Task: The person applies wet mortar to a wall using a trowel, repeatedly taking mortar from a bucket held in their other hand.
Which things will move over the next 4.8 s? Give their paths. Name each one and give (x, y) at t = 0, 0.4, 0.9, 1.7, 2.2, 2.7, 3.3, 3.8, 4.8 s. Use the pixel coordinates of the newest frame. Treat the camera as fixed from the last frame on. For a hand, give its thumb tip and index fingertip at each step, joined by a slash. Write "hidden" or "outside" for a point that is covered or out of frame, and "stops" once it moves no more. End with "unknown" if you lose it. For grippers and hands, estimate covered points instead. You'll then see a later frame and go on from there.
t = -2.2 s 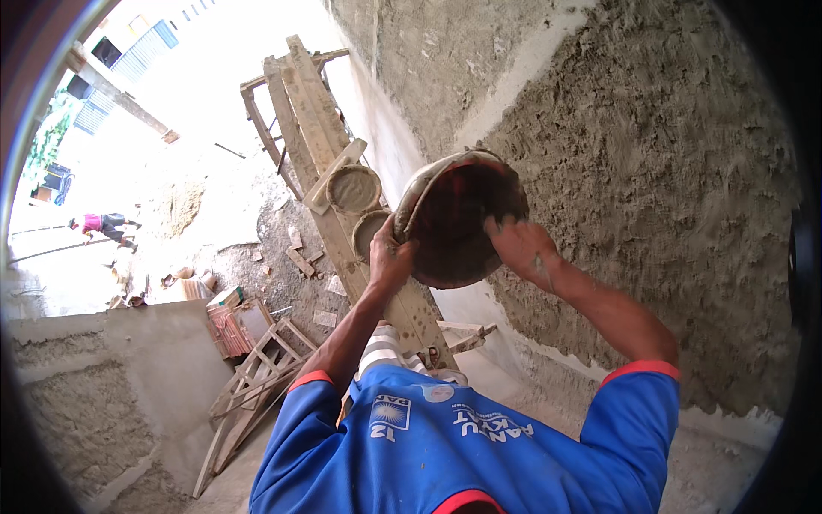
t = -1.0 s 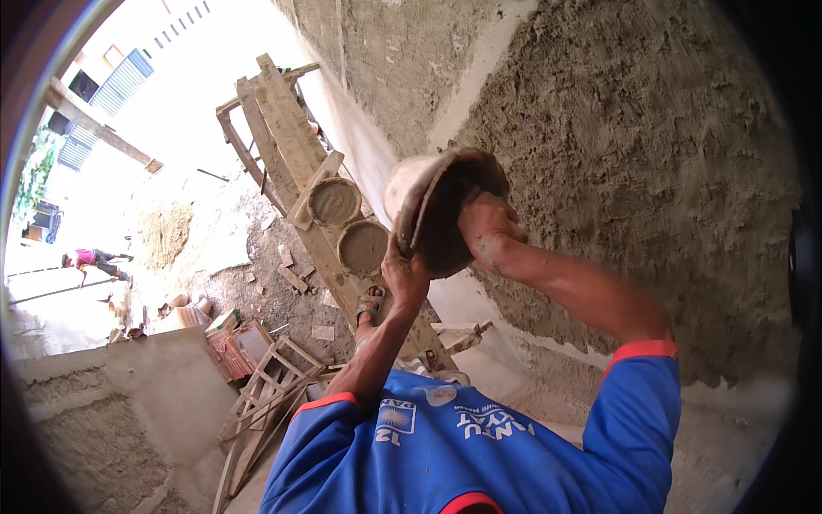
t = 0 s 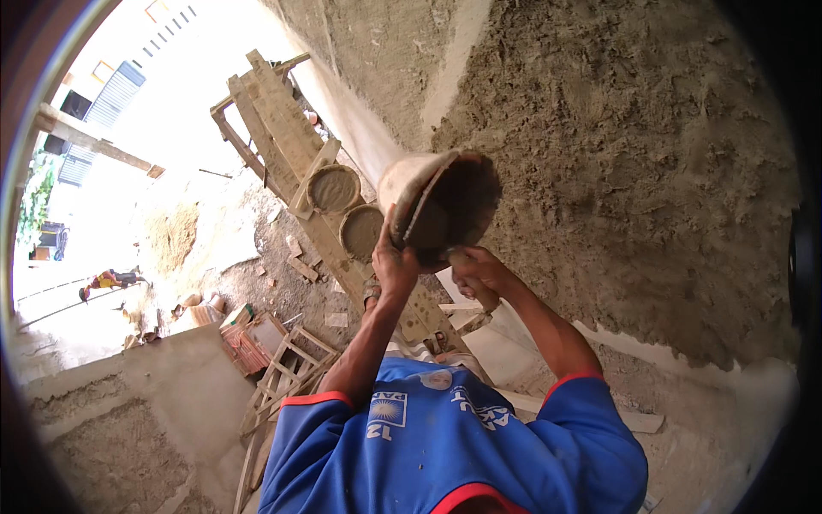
reddish mortar-stained bucket: (439, 209) (411, 194) (324, 249) (388, 209) (401, 207) (357, 208) (308, 256) (350, 236) (281, 289)
wooden-handled trowel: (439, 244) (453, 215) (340, 279) (466, 240) (422, 246) (375, 246) (509, 174) (501, 230) (461, 272)
left hand: (405, 245)/(392, 208) (380, 237)/(366, 215) (313, 284)/(303, 276) (359, 251)/(348, 240) (357, 240)/(344, 223) (316, 241)/(313, 240) (274, 283)/(256, 280) (320, 264)/(310, 257) (277, 298)/(281, 304)
right hand: (457, 271)/(445, 261) (491, 258)/(485, 244) (442, 276)/(421, 253) (503, 266)/(503, 251) (448, 259)/(446, 252) (420, 273)/(419, 260) (490, 163)/(491, 168) (479, 225)/(483, 221) (463, 272)/(469, 271)

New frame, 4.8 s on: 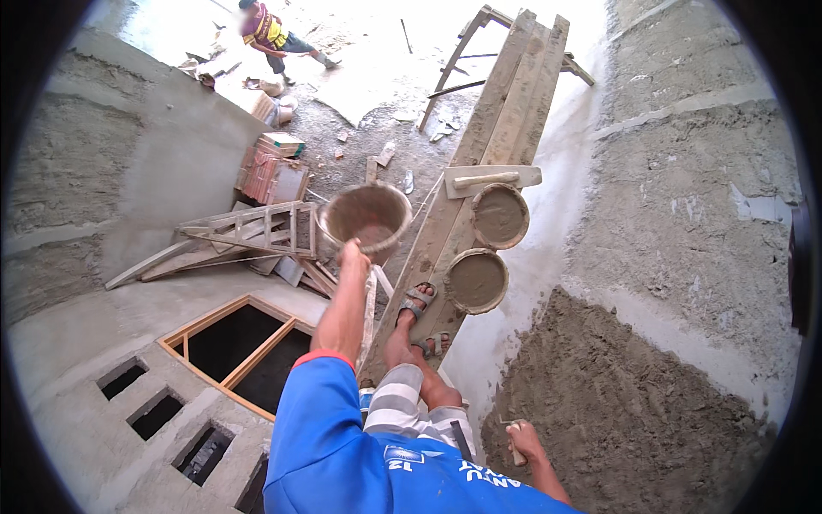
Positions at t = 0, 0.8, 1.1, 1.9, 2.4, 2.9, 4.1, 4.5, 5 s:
reddish mortar-stained bucket: (366, 221) (460, 167) stops
wooden-handled trowel: (506, 424) (486, 412) (459, 442) (410, 469) (415, 467) (430, 452) (477, 353) (455, 327) (454, 326)
bucket full of mortar: (477, 280) (477, 280) (477, 280) (477, 280) (477, 280) (479, 280) (457, 317) stops
left hand: (359, 237)/(353, 240) (393, 290)/(388, 288) (421, 321)/(415, 310) (417, 313)/(411, 301) (442, 266)/(434, 263) (476, 278)/(472, 284) (420, 357)/(418, 349) (432, 380)/(430, 373) (432, 376)/(432, 371)
right hand: (508, 429)/(509, 428) (481, 438)/(481, 440) (452, 461)/(453, 459) (401, 486)/(401, 487) (407, 482)/(405, 484) (418, 470)/(415, 472) (475, 369)/(476, 369) (453, 337)/(456, 338) (454, 350)/(462, 348)

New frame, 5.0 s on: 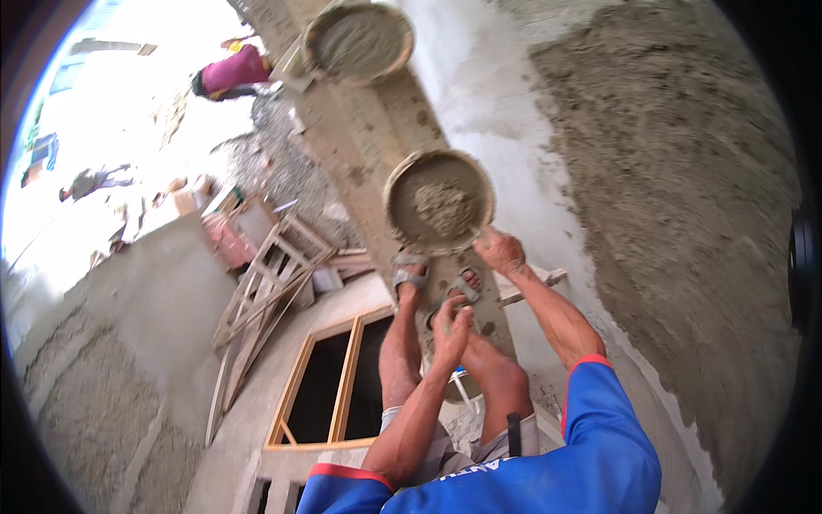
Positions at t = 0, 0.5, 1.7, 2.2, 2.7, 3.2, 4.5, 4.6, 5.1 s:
wooden-handled trowel: (452, 215) (635, 320) (552, 335) (500, 212) (443, 200) (478, 219) (727, 169) (688, 117) hidden
left hand: (472, 310)/(469, 300) (410, 295)/(407, 282) (447, 368)/(445, 356) (484, 362)/(482, 351) (472, 350)/(469, 340) (462, 340)/(459, 329) (401, 328)/(400, 309) (383, 334)/(382, 316) (363, 324)/(364, 313)
right hand: (480, 245)/(488, 231) (667, 403)/(691, 352) (583, 382)/(590, 351) (521, 233)/(521, 226) (470, 233)/(474, 221) (515, 261)/(525, 243) (739, 258)/(739, 234) (704, 195)/(707, 176) unknown

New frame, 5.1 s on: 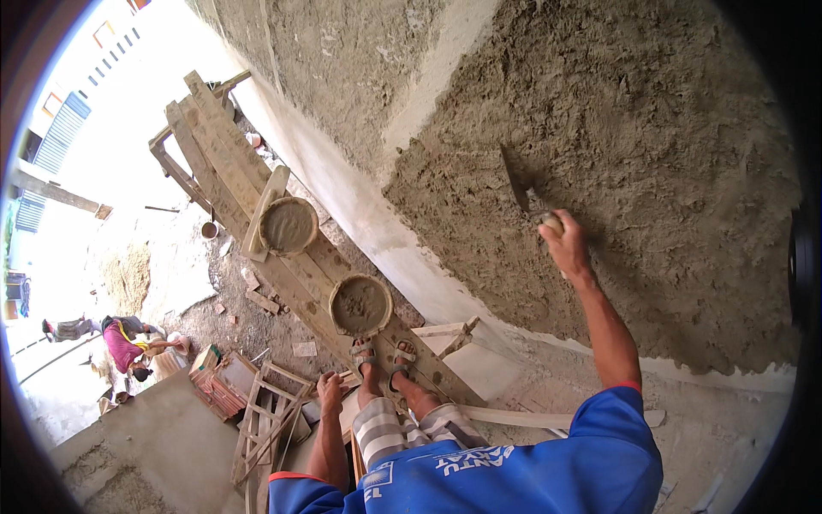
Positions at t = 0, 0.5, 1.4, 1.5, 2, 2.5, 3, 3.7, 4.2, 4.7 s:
wooden-handled trowel: (519, 188) (488, 209) (431, 192) (419, 181) (484, 153) (481, 198) (706, 82) (397, 311) (380, 305) (367, 314)
left hand: (336, 375)/(336, 372) (338, 368)/(338, 366) (334, 380)/(333, 377) (330, 384)/(329, 380) (325, 395)/(325, 393) (324, 370)/(323, 366) (327, 376)/(326, 372) (418, 384)/(417, 381) (416, 377)/(417, 376) (412, 377)/(412, 376)
right hand: (543, 228)/(549, 215) (557, 255)/(563, 220) (466, 223)/(467, 209) (448, 209)/(451, 196) (509, 191)/(518, 175) (565, 247)/(567, 202) (687, 164)/(677, 154) (417, 318)/(417, 311) (390, 316)/(390, 310) (389, 323)/(390, 316)

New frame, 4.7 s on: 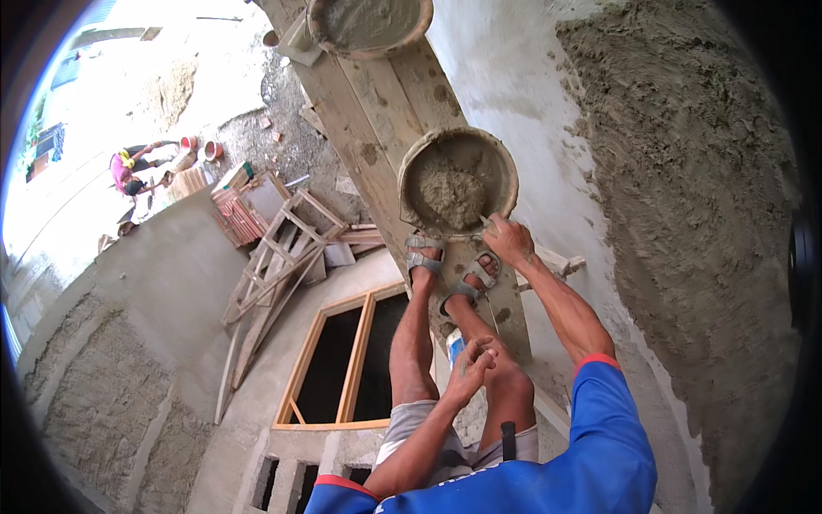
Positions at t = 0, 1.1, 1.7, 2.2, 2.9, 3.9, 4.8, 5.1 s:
wooden-handled trowel: (457, 199) hidden hidden hidden hidden (527, 282) (450, 192) (461, 199)
left hand: (494, 352)/(491, 341) (397, 305)/(395, 282) (322, 343)/(323, 328) (304, 393)/(306, 379) (321, 376)/(323, 359) (472, 374)/(472, 358) (494, 361)/(491, 349) (489, 358)/(486, 346)

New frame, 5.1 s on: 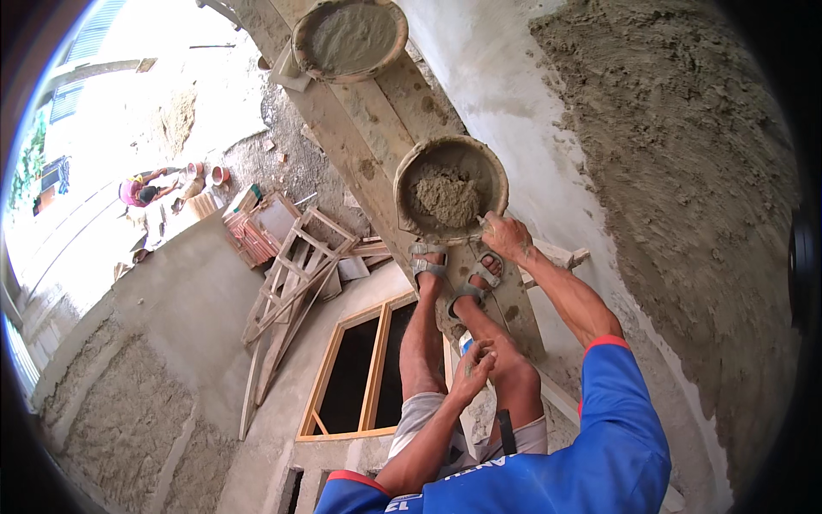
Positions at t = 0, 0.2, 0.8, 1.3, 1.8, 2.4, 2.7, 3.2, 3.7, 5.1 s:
wooden-handled trowel: (453, 204) (446, 212) (644, 512) hidden (710, 266) (765, 376) hidden hidden (592, 434) (488, 175)
left hand: (491, 353)/(490, 342) (483, 347)/(483, 336) (454, 312)/(455, 295) (363, 324)/(361, 306) (330, 364)/(328, 347) (344, 348)/(341, 328) (364, 339)/(359, 318) (337, 379)/(332, 358) (356, 371)/(353, 350) (409, 229)/(403, 218)
right hand: (485, 231)/(488, 218) (489, 246)/(489, 232) outside/(691, 495) unknown

